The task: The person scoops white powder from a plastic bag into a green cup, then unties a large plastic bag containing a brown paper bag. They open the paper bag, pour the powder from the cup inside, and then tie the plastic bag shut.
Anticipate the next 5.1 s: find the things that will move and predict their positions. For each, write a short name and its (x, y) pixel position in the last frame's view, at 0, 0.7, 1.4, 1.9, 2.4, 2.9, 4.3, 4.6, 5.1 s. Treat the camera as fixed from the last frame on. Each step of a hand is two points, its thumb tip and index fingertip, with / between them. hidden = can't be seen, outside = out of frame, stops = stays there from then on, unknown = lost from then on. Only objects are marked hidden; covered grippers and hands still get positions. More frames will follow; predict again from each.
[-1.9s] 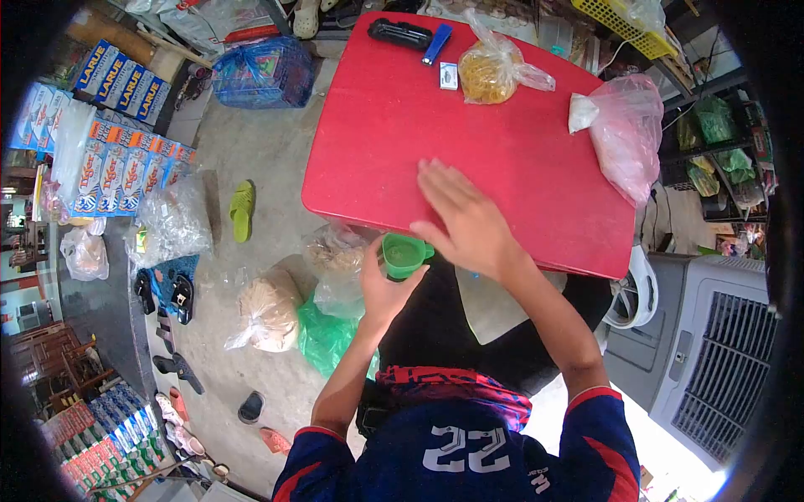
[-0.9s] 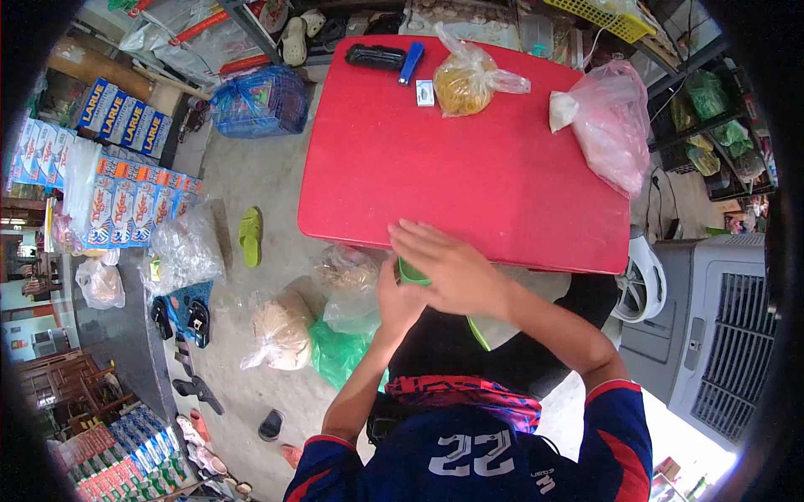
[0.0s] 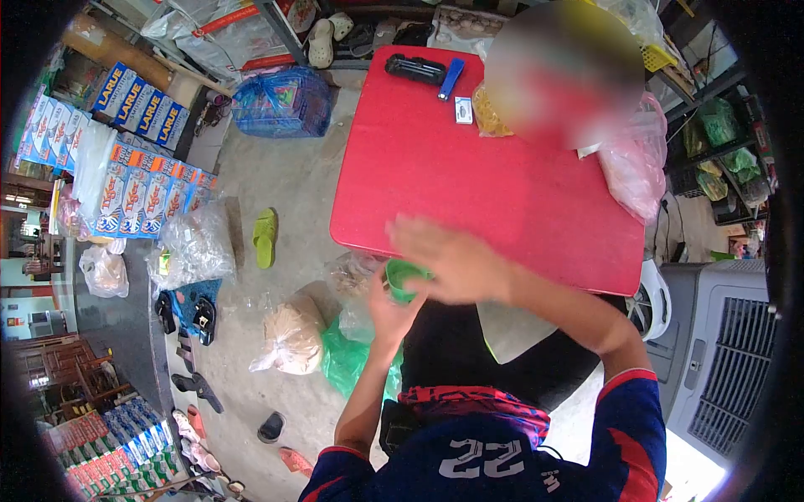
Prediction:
green plastic cup: (404, 280) (481, 316) (493, 209) (496, 211) (496, 211) (496, 211) (689, 156) (686, 115) (671, 95)
small clear bag of white powder: (589, 149) (589, 149) (589, 149) (589, 149) (589, 149) (589, 149) (596, 130) stops
left hand: (425, 287)/(391, 263) (500, 334)/(487, 294) (533, 238)/(502, 189) (525, 303)/(512, 294) (554, 304)/(554, 290) (544, 323)/(546, 313) (648, 106)/(633, 96) (641, 97)/(630, 94) (634, 91)/(625, 94)
right hand: (409, 287)/(397, 240) (534, 320)/(533, 297) (607, 317)/(583, 298) (563, 309)/(551, 296) (541, 309)/(527, 300) (538, 299)/(525, 295) (708, 190)/(709, 188) (705, 146)/(709, 143) (684, 132)/(690, 124)

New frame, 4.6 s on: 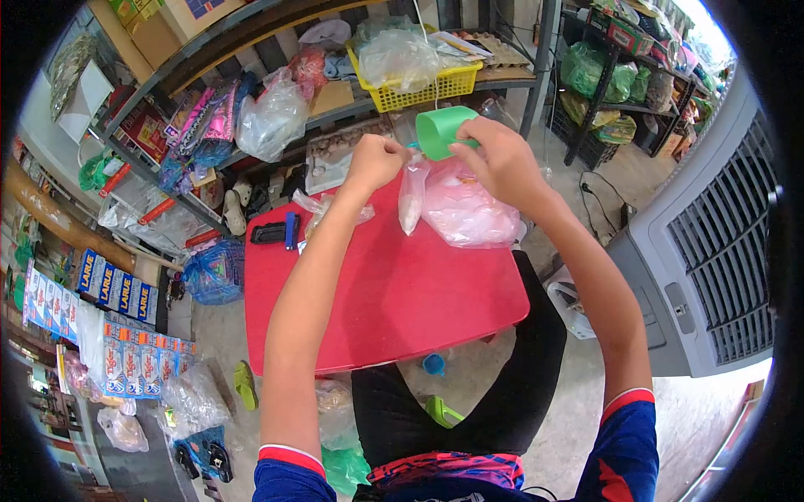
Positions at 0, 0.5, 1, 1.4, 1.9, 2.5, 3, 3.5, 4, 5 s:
green plastic cup: (445, 132) (416, 131) (409, 128) (403, 131) (398, 132) (466, 268) (480, 265) stops
large knotted plastic bag with brown paper bag inside: (287, 453) (287, 453) (287, 453) (287, 453) (287, 453) (287, 453) (287, 453) (289, 457) (285, 451) (302, 462)
left hand: (410, 152)/(404, 156) (397, 154)/(396, 161) (396, 152)/(394, 159) (391, 153)/(390, 160) (391, 151)/(390, 159) (369, 183)/(371, 188) (293, 438)/(293, 433) (292, 473)/(286, 482) (285, 455)/(276, 462) (289, 471)/(290, 473)
right hand: (457, 149)/(465, 139) (426, 160)/(428, 147) (422, 160)/(420, 148) (423, 164)/(418, 152) (424, 163)/(420, 153) (488, 280)/(487, 285) (508, 276)/(503, 276) (529, 280)/(526, 268) (511, 289)/(505, 284) (369, 378)/(373, 378)

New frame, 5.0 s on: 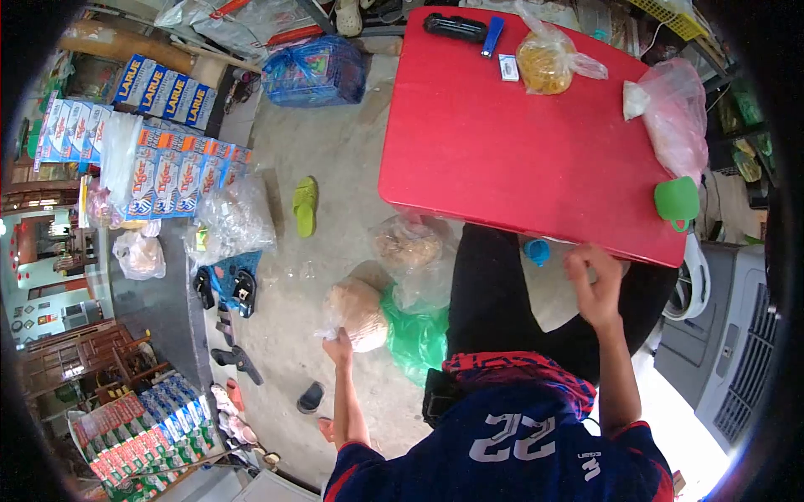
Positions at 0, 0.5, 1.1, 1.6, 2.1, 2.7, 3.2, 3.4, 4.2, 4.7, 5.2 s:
large knotted plastic bag with brown paper bag inside: (356, 315) (353, 363) (524, 494) (646, 131) (694, 87) (690, 150) (696, 157) (727, 169) (680, 163) (688, 159) (683, 164)
left hand: (340, 326)/(338, 327) (322, 377)/(321, 378) (198, 392)/(197, 368) (323, 99)/(328, 90) (548, 47)/(535, 47) (520, 34)/(506, 32) (601, 46)/outside (599, 89)/(583, 64) (557, 87)/(553, 67) (567, 65)/(553, 48) (566, 44)/(550, 33)
right hand: (570, 260)/(568, 261) (418, 298)/(417, 314) (432, 274)/(373, 289) (579, 136)/(535, 120) (636, 124)/(633, 96) (654, 79)/(643, 38) (607, 80)/(597, 54) (611, 86)/(599, 63) (601, 92)/(606, 74) (608, 76)/(607, 59) (597, 76)/(594, 52)

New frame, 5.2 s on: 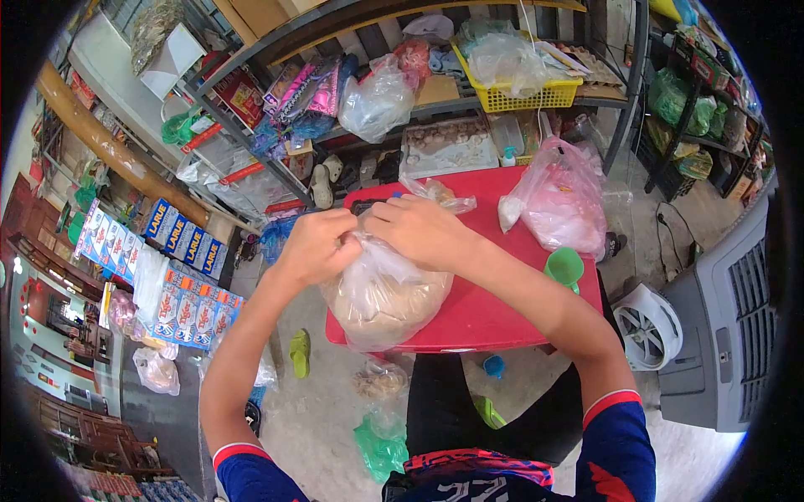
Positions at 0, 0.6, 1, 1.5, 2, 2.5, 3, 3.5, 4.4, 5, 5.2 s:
left hand: (352, 239)/(347, 235) (346, 225)/(351, 213) (334, 217)/(343, 229) (365, 296)/(384, 283) (375, 260)/(365, 249) (366, 237)/(360, 253) (357, 225)/(360, 243) (364, 231)/(363, 247) (360, 255)/(353, 249) (350, 238)/(348, 246) (354, 239)/(353, 243)
right hand: (388, 242)/(378, 230) (352, 225)/(362, 218) (361, 239)/(367, 229) (384, 245)/(387, 241) (392, 284)/(398, 273) (392, 244)/(402, 234) (369, 256)/(384, 244) (370, 252)/(381, 240) (378, 266)/(381, 250) (380, 261)/(387, 253) (388, 242)/(387, 230)

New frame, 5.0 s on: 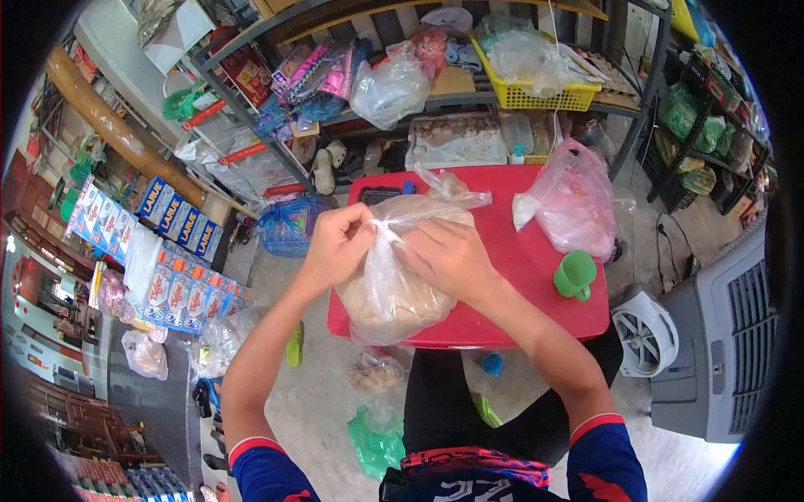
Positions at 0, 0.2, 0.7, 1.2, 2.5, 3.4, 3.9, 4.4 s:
left hand: (370, 226)/(367, 233) (375, 227)/(372, 231) (382, 284)/(365, 244) (409, 284)/(378, 245) (389, 255)/(365, 227) (357, 242)/(354, 239) (382, 275)/(377, 260) (374, 239)/(363, 236)
right hand: (403, 252)/(411, 244) (412, 232)/(411, 220) (399, 251)/(393, 235) (398, 241)/(398, 232) (388, 214)/(388, 211) (393, 228)/(381, 220) (383, 221)/(384, 215) (385, 206)/(382, 199)

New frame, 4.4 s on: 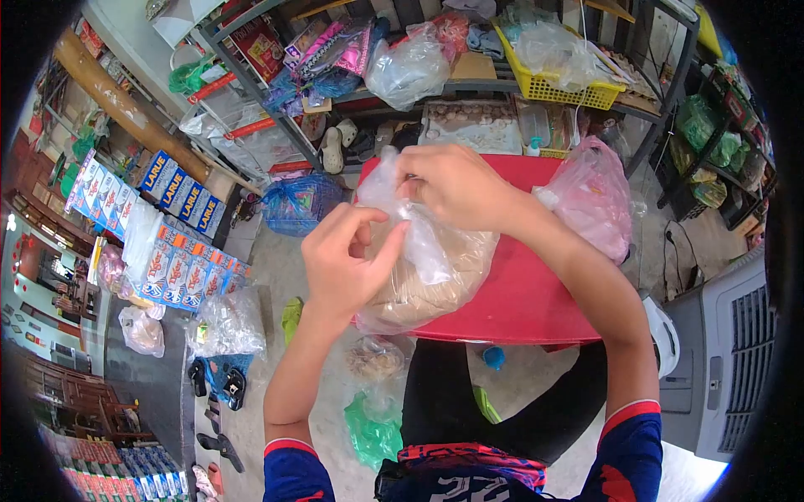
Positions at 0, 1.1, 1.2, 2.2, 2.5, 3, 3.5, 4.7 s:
left hand: (395, 225)/(383, 221) (403, 222)/(398, 211) (401, 224)/(398, 212) (408, 237)/(398, 224) (409, 249)/(398, 233) (407, 235)/(393, 225) (399, 231)/(388, 223) (390, 234)/(395, 223)
right hand: (408, 189)/(405, 181) (419, 206)/(410, 202) (419, 203)/(410, 199) (419, 212)/(418, 198) (438, 230)/(435, 215) (433, 219)/(433, 207) (427, 231)/(426, 219) (415, 237)/(424, 226)

